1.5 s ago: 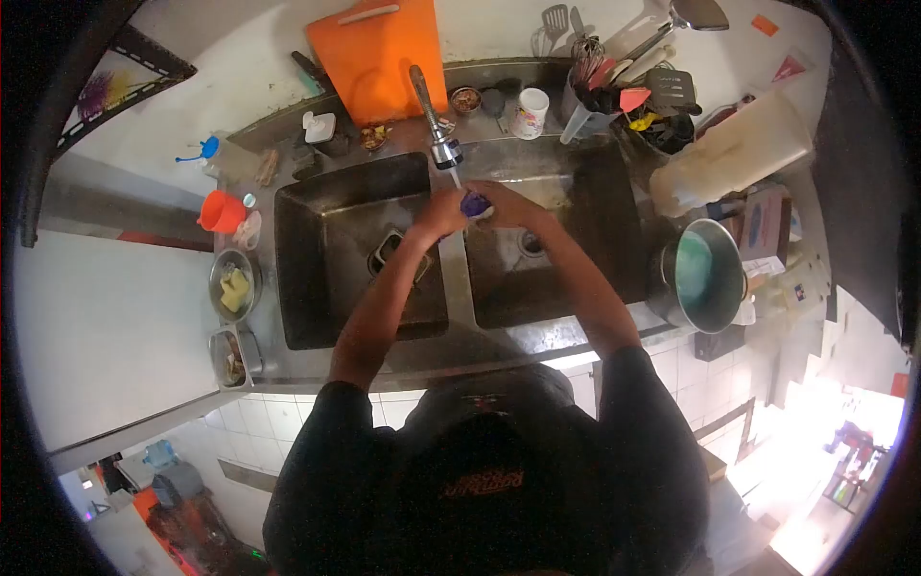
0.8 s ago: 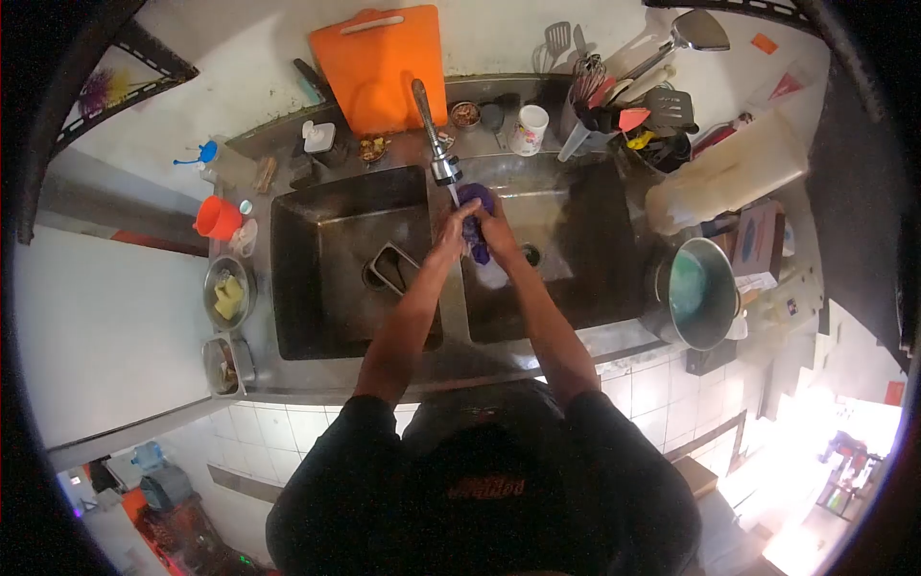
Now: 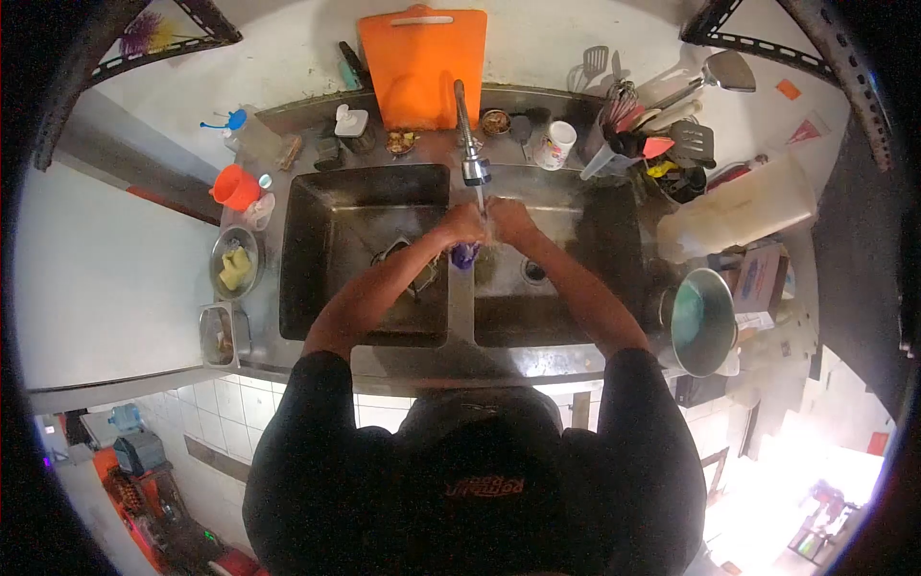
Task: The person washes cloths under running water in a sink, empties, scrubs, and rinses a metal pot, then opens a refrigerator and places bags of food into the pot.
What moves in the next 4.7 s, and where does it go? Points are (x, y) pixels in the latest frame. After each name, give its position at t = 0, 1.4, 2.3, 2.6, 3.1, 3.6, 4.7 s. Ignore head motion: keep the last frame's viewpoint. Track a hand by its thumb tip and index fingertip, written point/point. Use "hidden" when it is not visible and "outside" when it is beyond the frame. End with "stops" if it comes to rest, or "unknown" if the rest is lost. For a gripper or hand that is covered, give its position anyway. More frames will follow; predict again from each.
purple cloth: (466, 251) (478, 248) (492, 231) (493, 223) (498, 220) (488, 213) (494, 226)
left hand: (484, 233)/(483, 228) (492, 243)/(490, 238) (482, 240)/(477, 228) (480, 226)/(480, 214) (489, 210)/(495, 200) (499, 214)/(498, 209) (487, 239)/(484, 223)
right hand: (489, 227)/(490, 210) (497, 221)/(491, 206) (490, 242)/(497, 227) (483, 238)/(491, 232) (490, 220)/(494, 233) (500, 213)/(502, 207) (493, 244)/(498, 240)

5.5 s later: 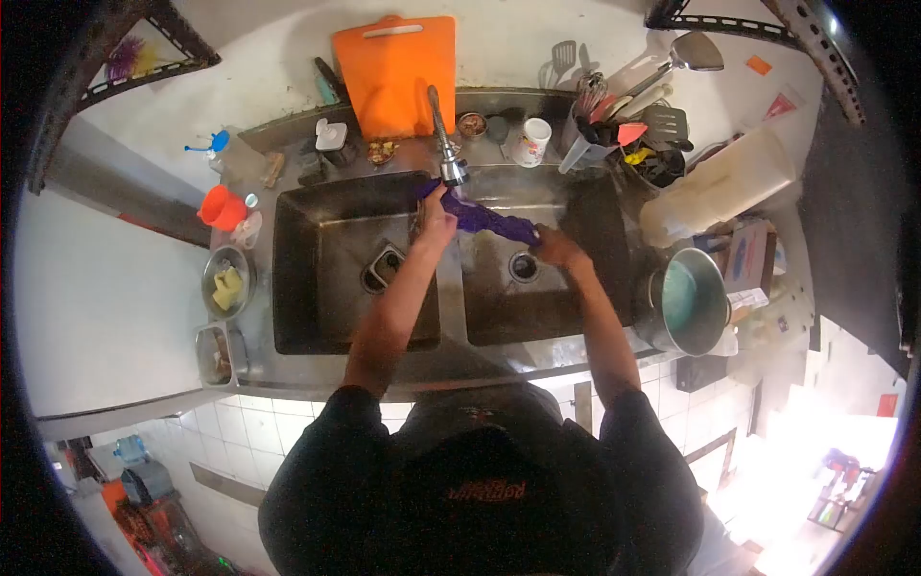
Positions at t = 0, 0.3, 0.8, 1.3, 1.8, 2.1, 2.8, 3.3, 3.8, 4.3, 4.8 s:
purple cloth: (481, 217) (477, 208) (476, 224) (490, 249) (481, 235) (474, 220) (461, 269) (478, 223) (445, 258) (468, 235) (445, 244)
left hand: (439, 187)/(441, 190) (463, 185)/(469, 189) (487, 245)/(484, 212) (465, 217)/(466, 204) (469, 222)/(456, 203) (475, 226)/(472, 207) (490, 245)/(489, 239) (468, 230)/(466, 224) (473, 239)/(471, 236) (471, 229)/(467, 220) (467, 230)/(470, 226)
right hand: (529, 252)/(535, 227) (477, 227)/(485, 200) (481, 231)/(476, 208) (480, 223)/(475, 219) (481, 207)/(486, 199) (470, 225)/(469, 198) (489, 235)/(477, 210) (482, 240)/(478, 218) (475, 236)/(476, 214) (464, 246)/(474, 248) (476, 223)/(470, 192)

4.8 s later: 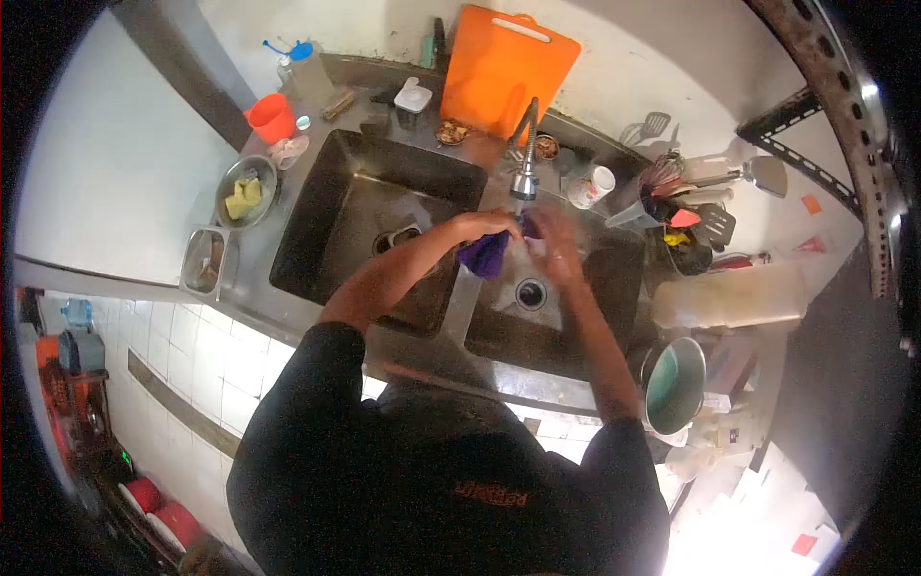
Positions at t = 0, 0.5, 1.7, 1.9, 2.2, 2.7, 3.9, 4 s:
purple cloth: (489, 249) (511, 231) (506, 261) (501, 259) (505, 245) (492, 250) (523, 245) (525, 242)
left hand: (513, 244)/(516, 241) (500, 228)/(500, 219) (518, 254)/(527, 250) (517, 255)/(521, 243) (498, 248)/(501, 230) (514, 255)/(510, 240) (514, 246)/(515, 235) (517, 240)/(521, 222)
right hand: (529, 242)/(538, 213) (507, 231)/(515, 218) (529, 252)/(517, 222) (525, 246)/(525, 220) (508, 248)/(514, 233) (525, 236)/(529, 228) (515, 259)/(525, 258) (516, 257)/(526, 256)

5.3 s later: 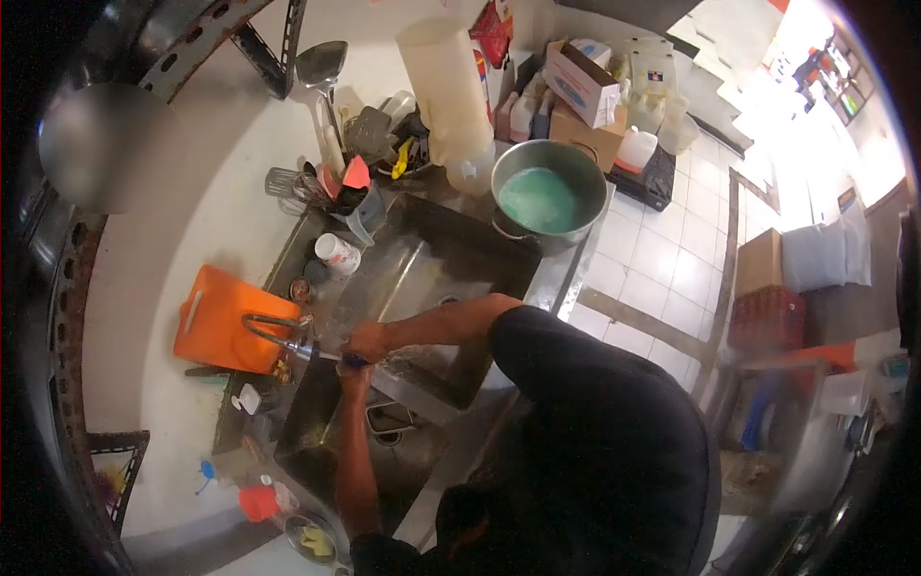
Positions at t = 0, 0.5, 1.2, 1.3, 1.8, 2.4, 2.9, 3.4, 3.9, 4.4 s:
purple cloth: (354, 360) (380, 329) (430, 305) (444, 313) (578, 340) (651, 366) (581, 373) (577, 365) (572, 355) (567, 345)
left hand: (374, 363)/(363, 354) (399, 349)/(391, 336) (423, 343)/(379, 320) (454, 338)/(421, 315) (513, 385)/(516, 376) (623, 402)/(612, 394) (551, 411)/(551, 413) (512, 398)/(501, 401) (533, 405)/(518, 403) (499, 348)/(491, 346)
right hand: (364, 360)/(350, 352) (387, 340)/(378, 327) (397, 291)/(399, 283) (411, 285)/(406, 278) (614, 324)/(591, 304) (668, 309)/(654, 293) (599, 317)/(596, 315) (540, 323)/(536, 320) (589, 289)/(591, 288) (596, 155)/(593, 163)

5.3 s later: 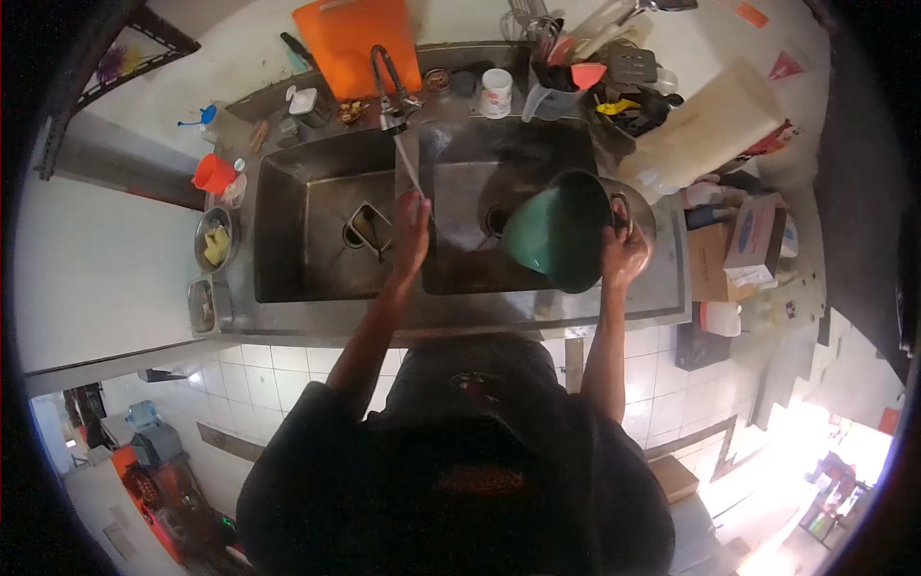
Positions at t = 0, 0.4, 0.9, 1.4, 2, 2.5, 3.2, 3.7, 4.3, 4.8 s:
large metal pot: (580, 230) (571, 212) (557, 168) (453, 187) (384, 189) (374, 180) (380, 181) (380, 181) (380, 181) (370, 180)
chrome faucet spout: (387, 104) (387, 104) (387, 104) (387, 104) (387, 104) (377, 100) (363, 101) stops
left hand: (430, 211)/(416, 196) (338, 245)/(341, 236) (309, 250)/(318, 240) (357, 256)/(361, 245) (322, 186)/(326, 182) (336, 196)/(331, 196) (389, 154)/(391, 161) (381, 137)/(376, 158) (354, 157)/(361, 164) (325, 207)/(337, 216)
right hand: (611, 232)/(621, 209) (567, 226)/(580, 204) (558, 228)/(555, 235) (528, 195)/(534, 173) (446, 178)/(454, 176) (369, 115)/(388, 101) (366, 102)/(366, 108) (355, 109)/(359, 114) (387, 135)/(379, 144) (370, 103)/(348, 112)

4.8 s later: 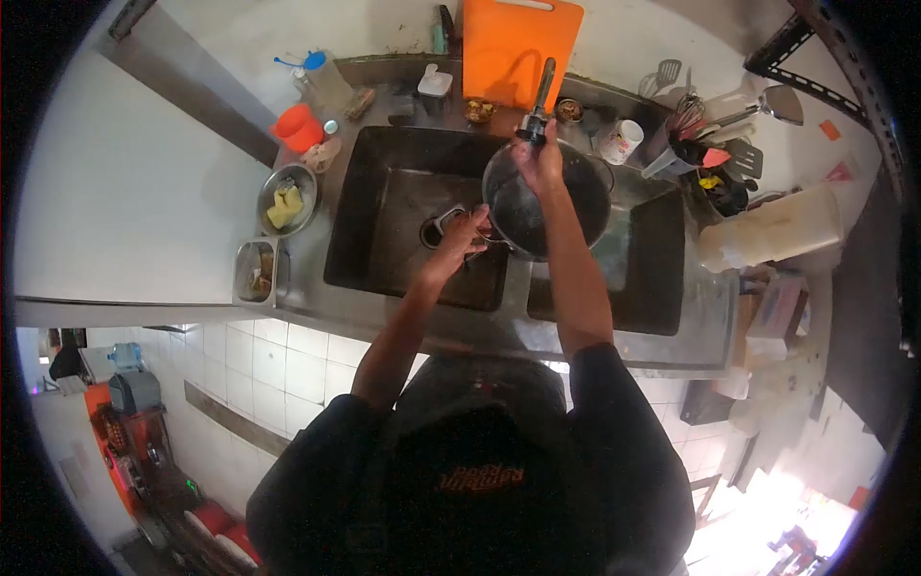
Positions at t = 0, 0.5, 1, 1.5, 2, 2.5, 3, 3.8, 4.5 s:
large metal pot: (545, 199) (545, 200) (515, 209) (368, 208) (275, 140) (218, 126) (197, 147) (272, 182) (640, 295)
chrome faucet spout: (537, 114) (535, 115) (516, 115) (519, 112) stops
yellow sponge: (285, 206) (285, 206) (285, 206) (285, 206) (285, 206) hidden hidden (401, 207) (565, 315)
left hand: (483, 209)/(486, 221) (496, 213)/(489, 207) (459, 245)/(460, 216) (395, 238)/(395, 216) (279, 220)/(285, 204) (227, 165)/(225, 149) (183, 161)/(183, 148) (276, 197)/(268, 162) (608, 302)/(633, 274)
right hand: (556, 121)/(529, 121) (547, 120)/(524, 125) (506, 121)/(516, 130) (499, 121)/(515, 110) (372, 224)/(380, 209) (252, 203)/(253, 180) (260, 195)/(266, 176) (365, 204)/(373, 182) (562, 334)/(577, 306)

